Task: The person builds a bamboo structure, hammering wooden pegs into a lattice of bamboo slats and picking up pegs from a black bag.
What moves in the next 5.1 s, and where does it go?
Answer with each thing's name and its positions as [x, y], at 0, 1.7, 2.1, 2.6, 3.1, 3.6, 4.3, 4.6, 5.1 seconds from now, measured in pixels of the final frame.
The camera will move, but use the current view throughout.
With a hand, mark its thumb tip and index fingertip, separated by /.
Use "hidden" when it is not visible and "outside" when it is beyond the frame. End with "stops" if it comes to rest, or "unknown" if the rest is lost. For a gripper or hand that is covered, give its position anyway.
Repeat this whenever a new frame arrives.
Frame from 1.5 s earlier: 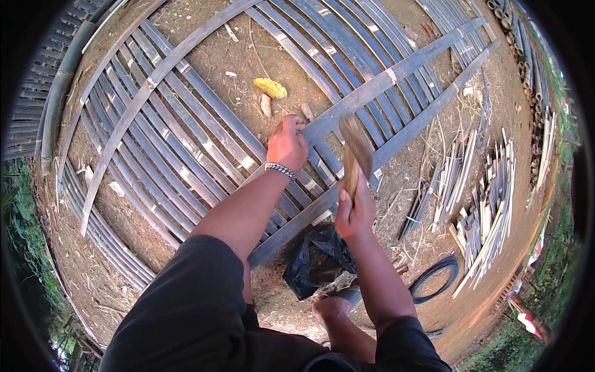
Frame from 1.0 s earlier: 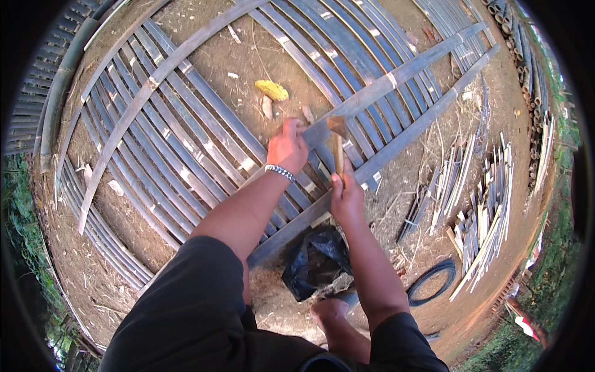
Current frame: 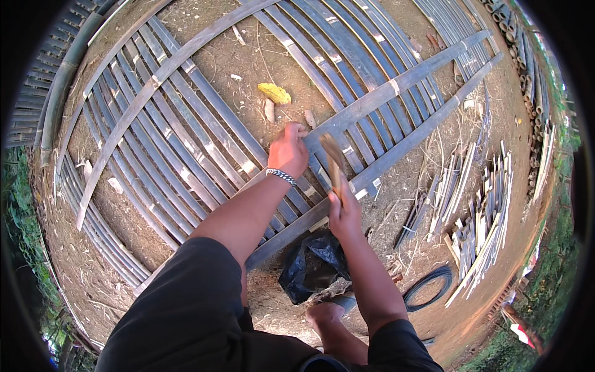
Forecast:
hatchet with wooden handle: [335, 167] [334, 151] [332, 158] [396, 268] [378, 303] [373, 298] [379, 275] [383, 259] [367, 247]
small nail: hidden hidden hidden hidden hidden hidden [320, 234] [341, 195] [345, 189]
left hand: [297, 138]/[299, 128] [298, 139]/[300, 128] [299, 138]/[299, 127] [301, 135]/[297, 122] [301, 257]/[296, 251] [294, 258]/[288, 255] [324, 234]/[324, 228] [341, 197]/[342, 192] [343, 190]/[343, 188]
right hand: [330, 194]/[341, 171] [330, 184]/[340, 167] [331, 186]/[337, 178] [389, 283]/[386, 282] [366, 317]/[362, 317] [363, 316]/[367, 305] [370, 298]/[374, 284] [371, 281]/[370, 273] [352, 270]/[351, 260]

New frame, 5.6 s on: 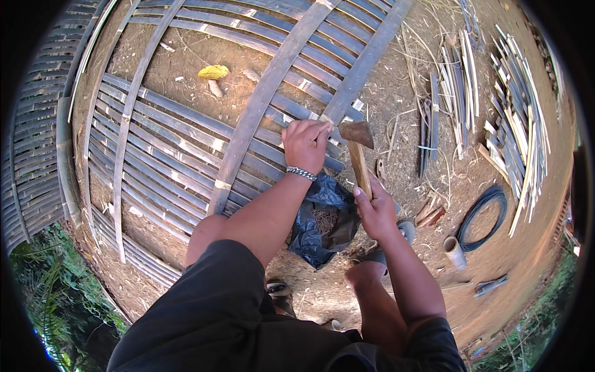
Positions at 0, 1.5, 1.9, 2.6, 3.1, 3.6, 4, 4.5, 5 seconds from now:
hatchet with wooden handle: [358, 158] [359, 163] [358, 165] [357, 160] [361, 177] [360, 163] [349, 153] [368, 147] [356, 153]
left hand: [327, 129]/[327, 127] [324, 129]/[324, 128] [323, 128]/[323, 128] [323, 128]/[323, 128] [326, 129]/[324, 128] [324, 130]/[324, 129] [322, 131]/[323, 130] [312, 133]/[315, 121] [309, 134]/[309, 115]
right hand: [354, 190]/[361, 170] [382, 190]/[373, 163] [387, 183]/[374, 160] [385, 178]/[377, 156] [370, 201]/[371, 174] [355, 184]/[362, 160] [357, 181]/[360, 157] [362, 177]/[367, 154] [354, 181]/[358, 162]

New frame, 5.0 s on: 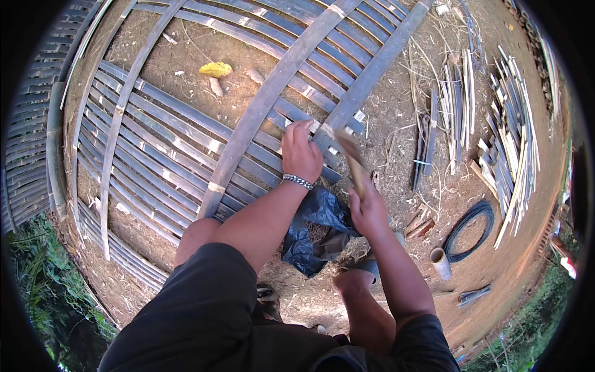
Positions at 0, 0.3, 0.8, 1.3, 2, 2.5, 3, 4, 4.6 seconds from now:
hatchet with wooden handle: [353, 163] [371, 178] [365, 159] [352, 163] [350, 151] [344, 147] [341, 154] [402, 172] [401, 178]
left hand: [308, 141]/[310, 121] [306, 141]/[309, 123] [305, 141]/[308, 124] [307, 141]/[308, 126] [304, 139]/[304, 124] [303, 138]/[301, 123] [305, 141]/[302, 124] [275, 140]/[266, 122] [259, 120]/[243, 95]
right hand: [350, 190]/[355, 172] [351, 191]/[357, 171] [357, 190]/[363, 168] [350, 189]/[355, 179] [351, 184]/[356, 177] [348, 180]/[354, 171] [351, 188]/[354, 176] [394, 199]/[408, 188] [332, 166]/[341, 149]

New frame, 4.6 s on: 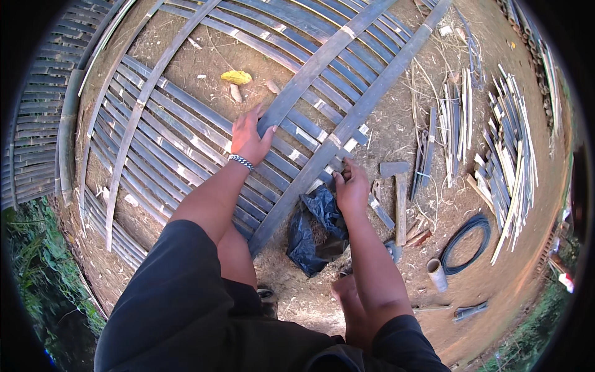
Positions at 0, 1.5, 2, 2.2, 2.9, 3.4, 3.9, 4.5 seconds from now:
left hand: [271, 129]/[259, 105] [268, 128]/[254, 112] [262, 125]/[254, 112] [263, 124]/[255, 111] [263, 125]/[259, 112] [263, 125]/[257, 112] [258, 125]/[252, 112] [251, 122]/[249, 113]
right hand: [336, 176]/[345, 160] [337, 183]/[342, 170] [338, 182]/[346, 168] [339, 180]/[347, 166] [388, 201]/[390, 186] [376, 218]/[373, 204] [344, 196]/[329, 185] [341, 189]/[324, 179]

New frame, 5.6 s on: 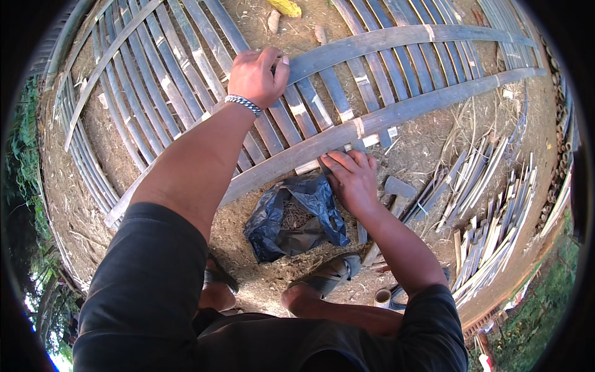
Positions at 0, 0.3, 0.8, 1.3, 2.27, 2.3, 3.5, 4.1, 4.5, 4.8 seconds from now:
left hand: [284, 60]/[277, 57] [283, 61]/[279, 54] [289, 61]/[288, 49] [287, 62]/[285, 51] [289, 63]/[286, 55] [289, 63]/[286, 55] [288, 62]/[284, 50] [289, 190]/[289, 182] [286, 211]/[290, 204] [288, 211]/[290, 206]
right hand: [331, 173]/[324, 158] [338, 178]/[338, 159] [341, 170]/[344, 151] [340, 167]/[343, 148] [340, 167]/[344, 148] [340, 168]/[344, 148] [352, 194]/[355, 175] [380, 255]/[387, 244] [361, 266]/[367, 253] [361, 269]/[367, 256]

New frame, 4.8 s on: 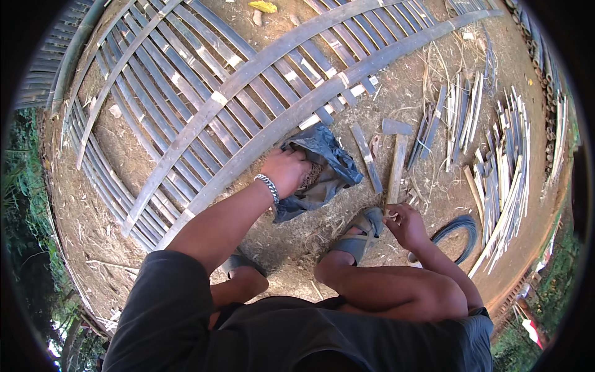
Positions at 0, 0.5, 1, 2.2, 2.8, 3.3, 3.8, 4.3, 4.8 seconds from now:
hatchet with wooden handle: [398, 154] [398, 154] [398, 154] [398, 154] [398, 154] [398, 154] [399, 160] [404, 161] [342, 80]
small nail: hidden hidden [304, 137] [283, 81] [283, 44] [286, 46] [286, 49] stops
left hand: [301, 175]/[303, 171] [311, 182]/[310, 176] [303, 140]/[306, 132] [285, 83]/[280, 82] [284, 46]/[281, 44] [285, 47]/[282, 45] [284, 50]/[282, 49] stops
right hand: [386, 222]/[388, 207] [385, 217]/[387, 202] [386, 219]/[388, 206] [389, 217]/[390, 204] [391, 211]/[391, 200] [390, 206]/[391, 196] [386, 194]/[401, 180] [398, 192]/[408, 181] [344, 118]/[348, 103]

